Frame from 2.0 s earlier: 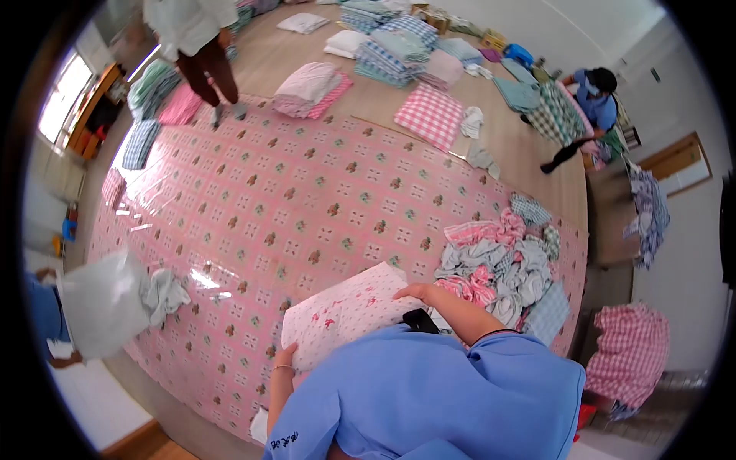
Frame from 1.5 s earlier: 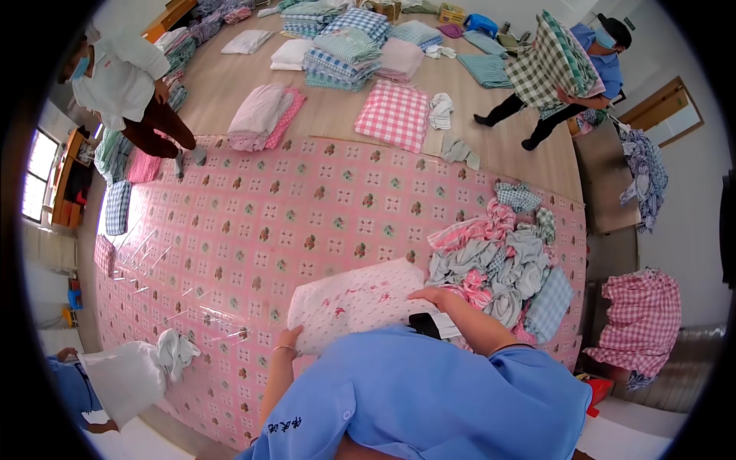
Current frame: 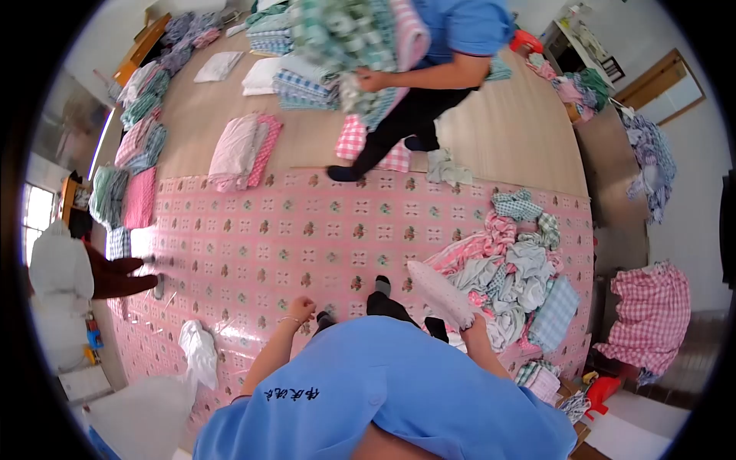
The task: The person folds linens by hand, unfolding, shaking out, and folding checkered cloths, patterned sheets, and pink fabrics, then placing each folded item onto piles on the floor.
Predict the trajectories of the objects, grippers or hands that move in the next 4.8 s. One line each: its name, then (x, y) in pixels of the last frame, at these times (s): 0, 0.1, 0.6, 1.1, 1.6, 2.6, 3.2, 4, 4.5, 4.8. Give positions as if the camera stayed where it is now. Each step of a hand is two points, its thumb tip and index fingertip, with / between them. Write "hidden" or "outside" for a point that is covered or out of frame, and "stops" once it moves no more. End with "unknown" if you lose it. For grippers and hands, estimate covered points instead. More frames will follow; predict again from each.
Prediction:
white floral cloth with red lettering: (440, 292) (444, 283) (430, 246) (402, 121) (391, 122) stops
left hand: (314, 303)/(313, 302) (318, 302)/(317, 303) (309, 304)/(307, 306) (282, 229)/(282, 233) (283, 207)/(283, 211) (463, 335)/(461, 334) (521, 390)/(519, 387) outside outside (408, 455)/(408, 453)
right hand: (473, 307)/(468, 303) (476, 298)/(471, 293) (466, 247)/(464, 245) (443, 109)/(439, 107) (337, 135)/(336, 139) (465, 398)/(462, 395) (438, 449)/(438, 446) outside outside outside

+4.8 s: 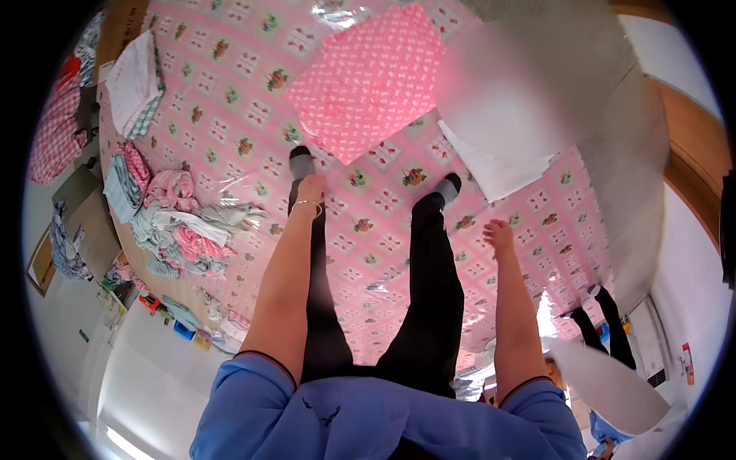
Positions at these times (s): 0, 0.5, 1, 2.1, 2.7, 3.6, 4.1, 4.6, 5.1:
folded pink patterned cloth: (366, 83) (367, 95) (361, 87) (261, 357) (371, 372) (340, 382) (340, 370) (328, 383) (317, 379)
folded white cloth: (500, 144) (501, 138) (489, 150) (377, 250) (281, 340) (231, 329) (235, 338) (245, 346) (261, 354)
left hand: (326, 175)/(326, 175) (341, 119)/(338, 125) (336, 122)/(335, 122) (257, 392)/(273, 387) (352, 398)/(361, 395) (325, 414)/(336, 411) (329, 401)/(337, 398) (318, 408)/(325, 405) (313, 405)/(315, 403)
right hand: (490, 220)/(491, 217) (500, 166)/(502, 171) (485, 174)/(482, 172) (354, 404)/(352, 378) (252, 421)/(240, 409) (219, 387)/(220, 380) (229, 389)/(229, 386) (238, 392)/(239, 389) (257, 396)/(258, 394)

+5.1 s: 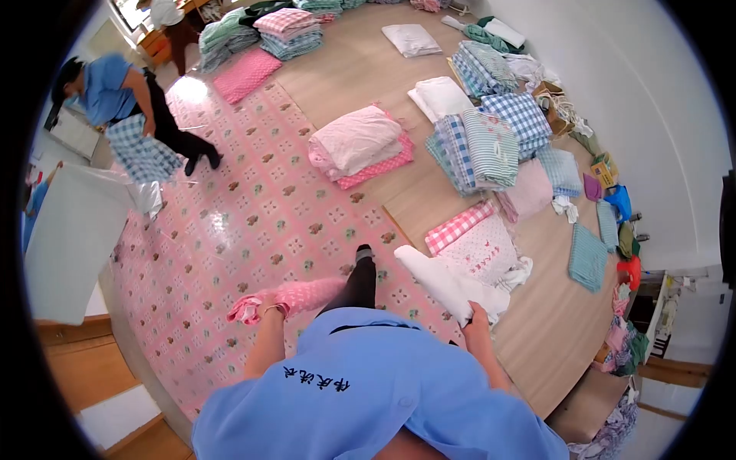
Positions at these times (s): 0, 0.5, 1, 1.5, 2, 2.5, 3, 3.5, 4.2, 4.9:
folded pink patterned cloth: (290, 298) (290, 220) (314, 198) (339, 186) (368, 150) (361, 204) (361, 158) (376, 153) (348, 159) (364, 122)
folded white cloth: (450, 284) (435, 216) (441, 122) (466, 70) (446, 88) stops
left hand: (274, 293)/(268, 300) (289, 194)/(280, 204) (335, 127)/(327, 140) (367, 108)/(355, 121) (390, 66)/(381, 72) (335, 104)/(333, 114) (392, 94)/(386, 95) (393, 79)/(394, 72) (331, 62)/(334, 60) (338, 90)/(336, 93)
right hand: (469, 298)/(466, 296) (479, 182)/(475, 183) (492, 72)/(490, 74) (490, 54)/(488, 56) (455, 110)/(449, 129) (431, 153)/(428, 157) (447, 139)/(448, 122) (430, 87)/(420, 64) (363, 78)/(360, 73) (414, 145)/(418, 148)

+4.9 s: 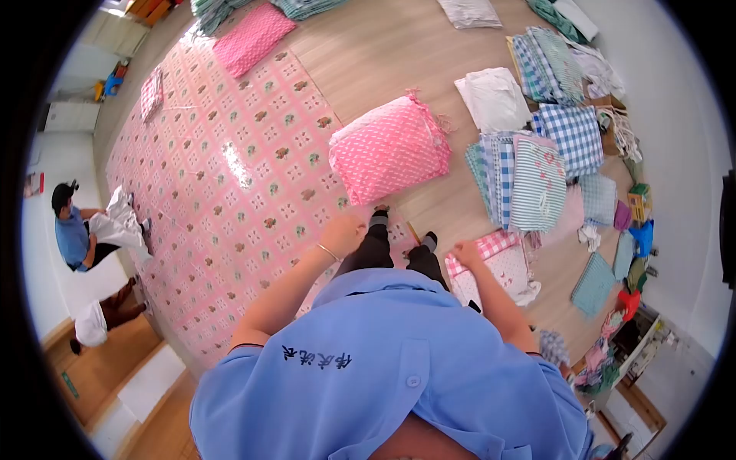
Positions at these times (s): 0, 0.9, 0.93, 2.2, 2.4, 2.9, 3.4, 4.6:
left hand: (364, 226)/(362, 224) (388, 278)/(382, 273) (391, 282)/(387, 276) (490, 366)/(490, 362) (462, 403)/(463, 398) (469, 392)/(472, 390) (438, 449)/(440, 446) (440, 425)/(439, 423)
right hand: (451, 248)/(454, 245) (446, 318)/(448, 310) (445, 324)/(447, 317) (400, 407)/(404, 404) (389, 423)/(392, 420) (395, 432)/(397, 430) (378, 440)/(379, 437) outside/(403, 459)

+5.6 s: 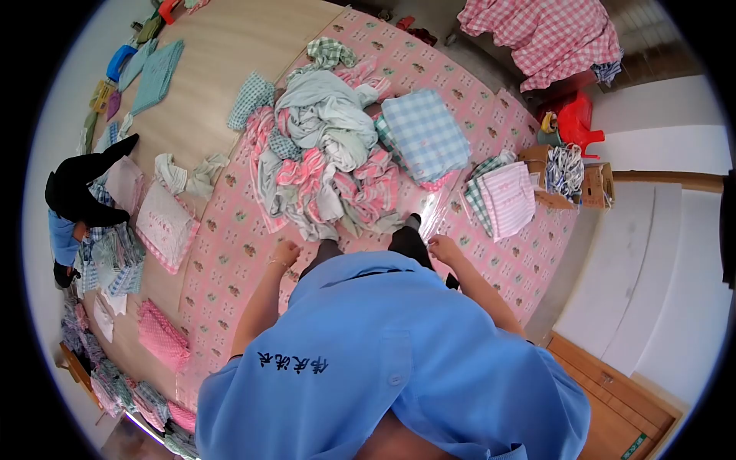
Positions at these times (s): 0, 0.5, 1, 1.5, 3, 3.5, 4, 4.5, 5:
left hand: (297, 246)/(296, 250) (446, 203)/(442, 203) (425, 204)/(423, 208) (425, 159)/(422, 162) (493, 142)/(487, 145) (475, 122)/(471, 125) (423, 150)/(414, 152) (440, 139)/(434, 141) (425, 140)/(422, 141)
right hand: (431, 243)/(430, 239) (524, 241)/(524, 239) (516, 191)/(510, 187) (518, 179)/(516, 178) (560, 145)/(556, 142) (526, 163)/(522, 163) (452, 139)/(450, 140) (429, 132)/(434, 123) (422, 126)/(419, 115)

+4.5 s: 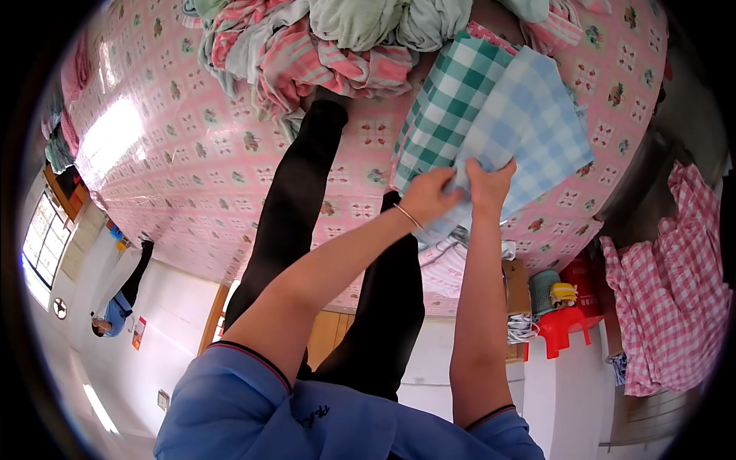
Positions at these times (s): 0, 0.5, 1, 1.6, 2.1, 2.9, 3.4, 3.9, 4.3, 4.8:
linen stack with blue checkered top: (506, 140) (506, 141) (501, 138) (509, 150) (511, 149) (511, 137) (498, 126) (494, 122) (491, 139) (497, 198)
left hand: (462, 193)/(454, 172) (453, 142)/(448, 133) (435, 136)/(433, 129) (447, 103)/(430, 90) (458, 130)/(452, 120) (453, 125)/(447, 113) (430, 129)/(423, 112) (435, 142)/(408, 110) (448, 173)/(435, 160) (370, 290)/(365, 271)
right hand: (471, 153)/(508, 149) (475, 143)/(506, 124) (429, 93)/(429, 89) (446, 121)/(443, 118) (456, 129)/(453, 127) (435, 90)/(441, 85) (402, 110)/(400, 97) (461, 148)/(484, 134) (518, 181)/(534, 185) (454, 311)/(460, 303)

